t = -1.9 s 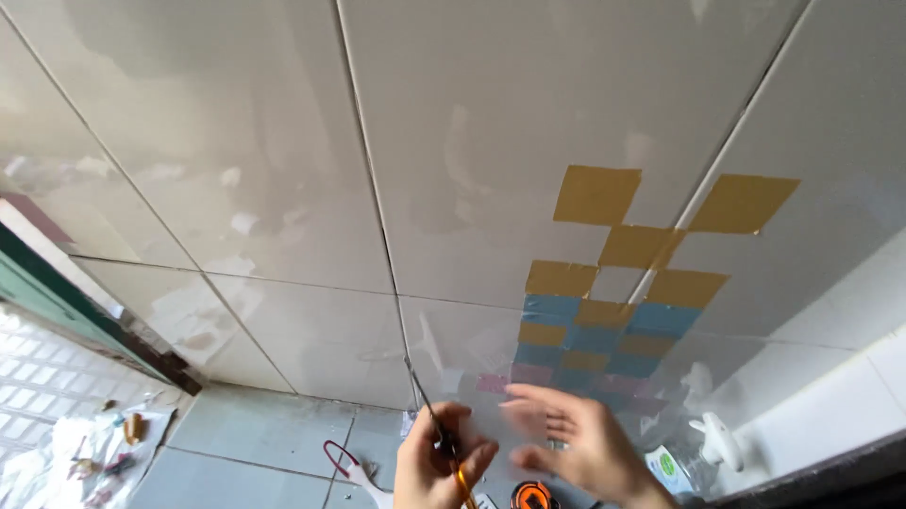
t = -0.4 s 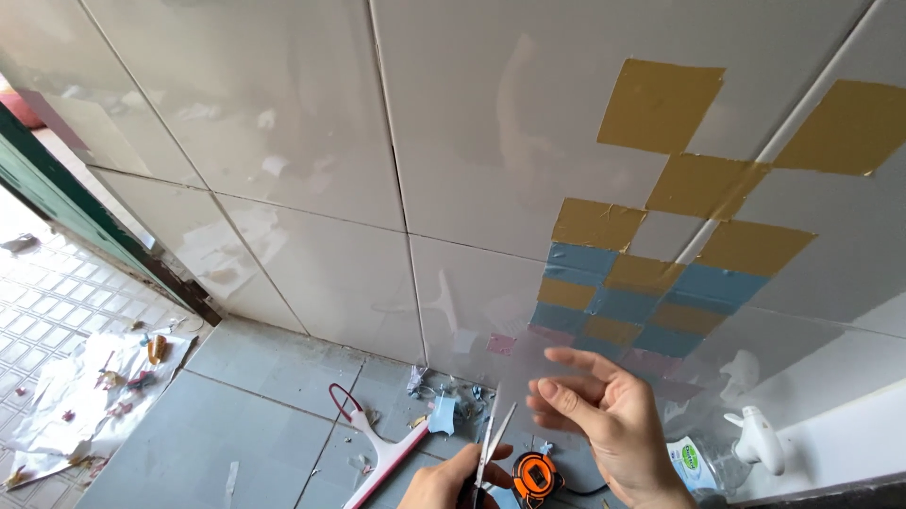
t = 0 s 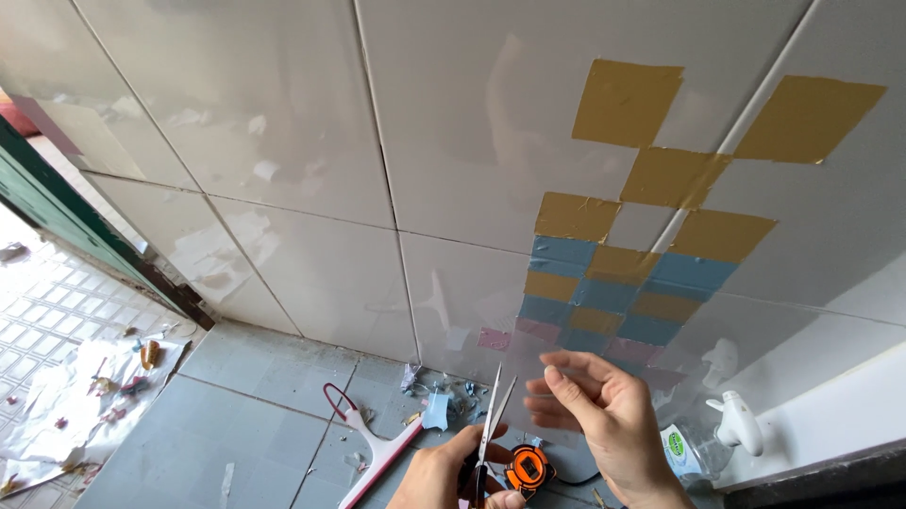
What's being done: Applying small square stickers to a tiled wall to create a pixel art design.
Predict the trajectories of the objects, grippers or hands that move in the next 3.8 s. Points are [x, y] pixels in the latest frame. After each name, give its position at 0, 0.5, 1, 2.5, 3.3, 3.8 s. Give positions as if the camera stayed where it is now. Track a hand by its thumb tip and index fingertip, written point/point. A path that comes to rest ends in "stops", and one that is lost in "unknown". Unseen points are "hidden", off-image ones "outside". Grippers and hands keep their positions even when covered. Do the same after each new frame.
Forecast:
orange-handled scissors: [483, 447] [482, 449] [477, 449] [473, 444] [467, 437] [495, 431]
translucent square sticker: [535, 400] [534, 406] [528, 402] [516, 412] [509, 429] [576, 462]
left hand: [523, 500]/[501, 432] [520, 491]/[497, 455] [506, 496]/[491, 447] [512, 496]/[488, 435] [503, 479]/[494, 431] [551, 466]/[533, 415]
right hand: [552, 380]/[540, 363] [549, 389]/[537, 371] [530, 404]/[532, 368] [512, 419]/[512, 380] [510, 427]/[507, 390] [599, 446]/[561, 442]

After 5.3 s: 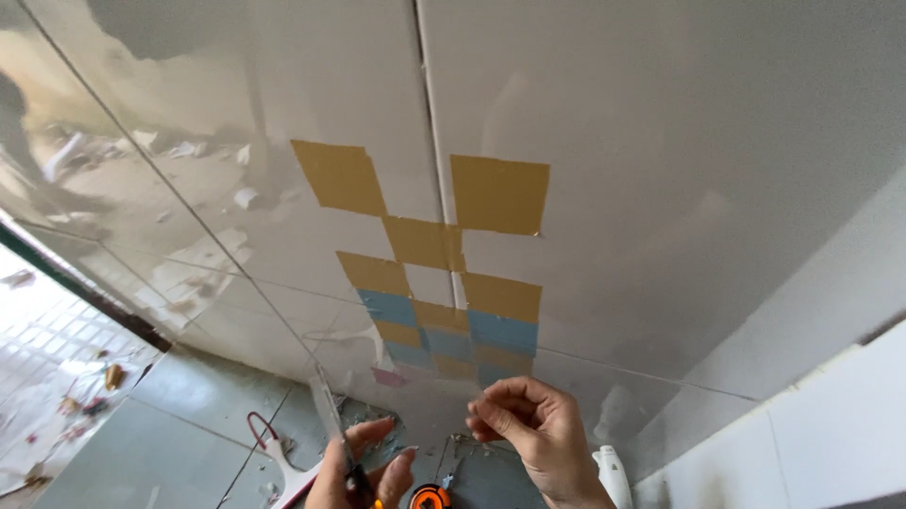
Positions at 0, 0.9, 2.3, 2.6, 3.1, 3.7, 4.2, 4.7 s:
orange-handled scissors: [350, 464] [346, 415] [395, 324] [398, 328] [399, 323] [397, 321] [383, 320] [389, 322]
translucent square sticker: [460, 410] [418, 407] [454, 332] stops
left hand: [405, 462]/[382, 439] [393, 420]/[376, 389] [429, 332]/[406, 304] [432, 332]/[408, 306] [433, 318]/[406, 297] [434, 313]/[407, 299] [422, 315]/[391, 308] [433, 331]/[400, 318]
right hand: [481, 416]/[482, 402] [440, 423]/[443, 418] [476, 332]/[486, 326] [478, 329]/[490, 323] [480, 322]/[489, 326] [478, 324]/[487, 329] [480, 323]/[489, 330] [476, 331]/[500, 359]

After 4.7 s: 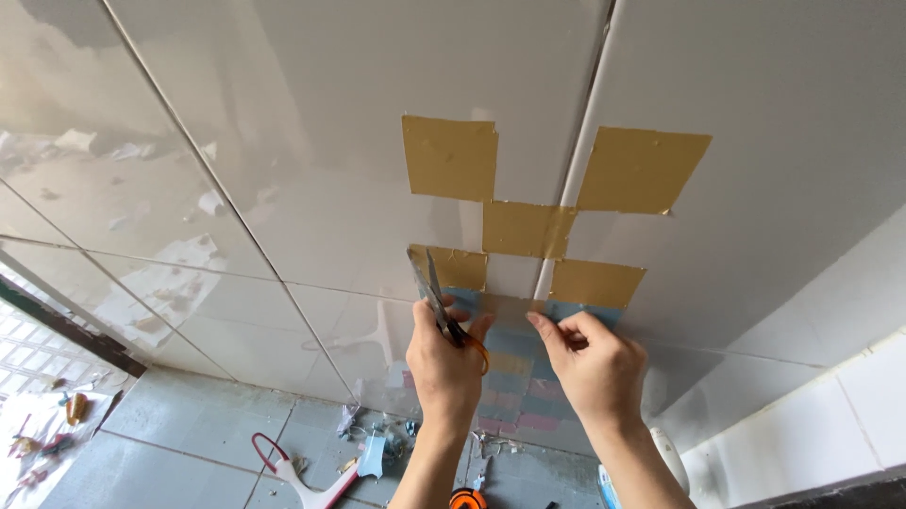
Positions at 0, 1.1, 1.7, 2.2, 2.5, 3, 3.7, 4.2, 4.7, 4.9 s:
orange-handled scissors: [442, 315] [464, 323] [463, 318] [474, 323] [480, 323] [485, 327] [471, 400] [458, 437] outside outside
translucent square sticker: [510, 320] [510, 321] [508, 321] [517, 324] [520, 321] [521, 315] [534, 312] stops
thin translucent offcut strip: hidden hidden hidden hidden hidden hidden hidden hidden outside [356, 471]
left hand: [487, 323]/[453, 310] [509, 330]/[465, 324] [501, 327]/[472, 317] [505, 326]/[474, 330] [503, 328]/[473, 331] [508, 347]/[478, 330] [473, 431]/[461, 398] [462, 472]/[448, 437] outside outside
right hand: [537, 320]/[564, 347] [542, 328]/[571, 358] [557, 307]/[591, 353] [560, 312]/[605, 362] [552, 311]/[606, 357] [552, 308]/[602, 353] [554, 341]/[572, 331] [482, 438]/[469, 430] [382, 499]/[375, 491] [381, 463]/[362, 456]

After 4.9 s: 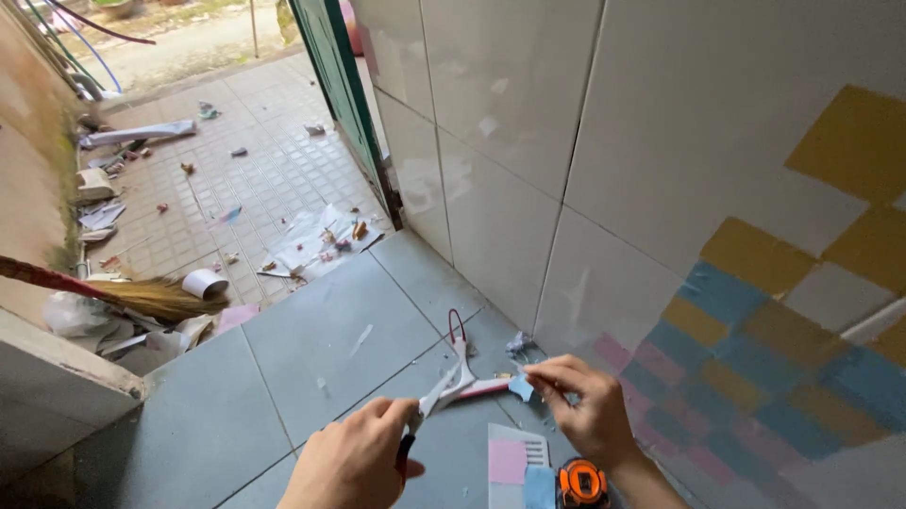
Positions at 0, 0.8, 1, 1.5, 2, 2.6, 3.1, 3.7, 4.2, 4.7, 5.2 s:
orange-handled scissors: [419, 414] [522, 389] [485, 398] [448, 392] [450, 378] [442, 373] [447, 372] [445, 365] [445, 358] [452, 378] [463, 383]
thin translucent offcut strip: [512, 373] [535, 420] [487, 423] [453, 412] [469, 382] [455, 395] [471, 399] [483, 400] [491, 385] [479, 385] [469, 395]
left hand: [426, 459]/[406, 413] [531, 432]/[520, 395] [477, 438]/[480, 396] [454, 440]/[451, 397] [452, 420]/[455, 384] [468, 404]/[461, 367] [471, 399]/[464, 364] [475, 389]/[461, 354] [478, 381]/[459, 347] [485, 404]/[474, 366] [476, 410]/[471, 370]
right hand: [531, 380]/[522, 366] [563, 453]/[535, 424] [512, 448]/[490, 424] [469, 434]/[456, 420] [483, 399]/[476, 386] [467, 416]/[457, 400] [480, 415]/[476, 409] [492, 411]/[493, 413] [500, 400]/[494, 398] [491, 393]/[488, 389] [485, 398]/[484, 392]

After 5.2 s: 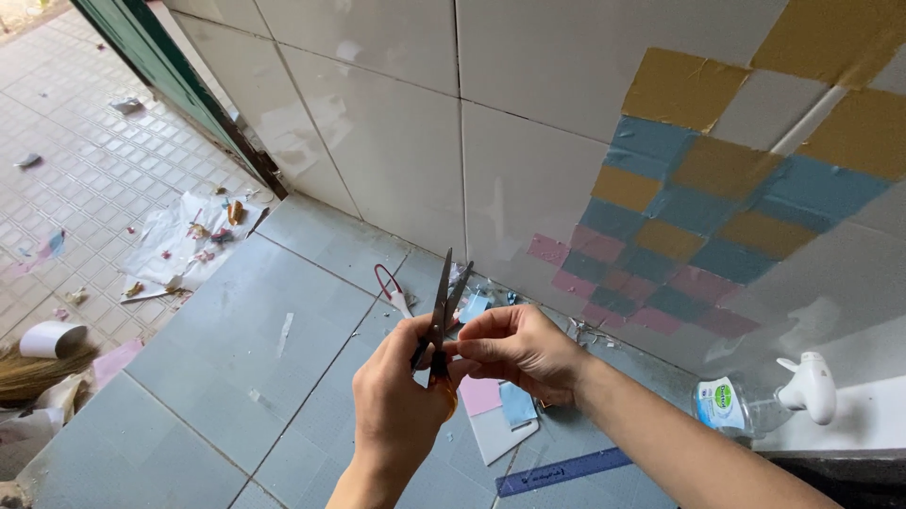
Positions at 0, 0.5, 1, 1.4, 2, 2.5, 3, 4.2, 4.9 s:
orange-handled scissors: [437, 339] [453, 344] [452, 338] [456, 330] [414, 322] [413, 355] [397, 385] [400, 345] [401, 336]
white plastic scraper: [497, 417] [497, 417] [497, 417] [497, 417] [497, 417] [497, 417] [465, 433] hidden hidden
blue square sticker: [518, 404] [518, 404] [518, 404] [518, 404] [518, 404] [508, 421] [501, 432] [575, 374] [532, 339]
left hand: [462, 363]/[442, 322] [451, 372]/[452, 332] [449, 376]/[457, 325] [463, 361]/[459, 325] [424, 350]/[418, 315] [416, 384]/[411, 349] [387, 411]/[391, 379] [434, 359]/[423, 320] [454, 357]/[428, 325]
right hand: [467, 346]/[463, 339] [472, 356]/[453, 348] [494, 370]/[444, 321] [493, 346]/[471, 281] [493, 380]/[484, 338] [503, 426]/[521, 379] [491, 433]/[509, 384] [558, 357]/[551, 338] [544, 326]/[548, 321]

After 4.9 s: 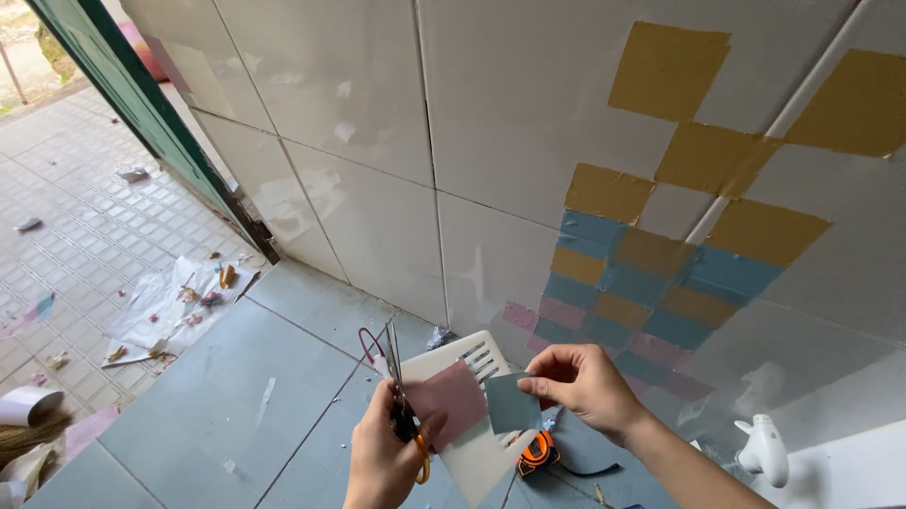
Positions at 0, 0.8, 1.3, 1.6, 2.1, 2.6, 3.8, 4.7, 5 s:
orange-handled scissors: [401, 403] [384, 404] [387, 405] [409, 414] [495, 474] [433, 400] [422, 414] [453, 423] [489, 423]
white plastic scraper: [467, 414] [430, 397] [424, 381] [424, 394] [515, 412] [509, 421] [560, 389] [513, 413] [581, 445]
blue square sticker: [512, 403] [504, 383] [495, 394] [492, 384] hidden hidden hidden hidden hidden
left hand: [447, 420]/[424, 392] [430, 400]/[410, 387] [433, 392]/[412, 382] [472, 421]/[444, 406] [502, 462]/[499, 460] [470, 425]/[449, 386] [468, 421]/[449, 394] [481, 439]/[471, 431] [509, 446]/[498, 441]
right hand: [523, 389]/[527, 384] [519, 377]/[528, 370] [511, 382]/[525, 380] [503, 376]/[527, 351] [558, 361]/[535, 361] [537, 365]/[524, 377] [550, 341]/[538, 349] [523, 399]/[508, 369] [554, 436]/[538, 398]

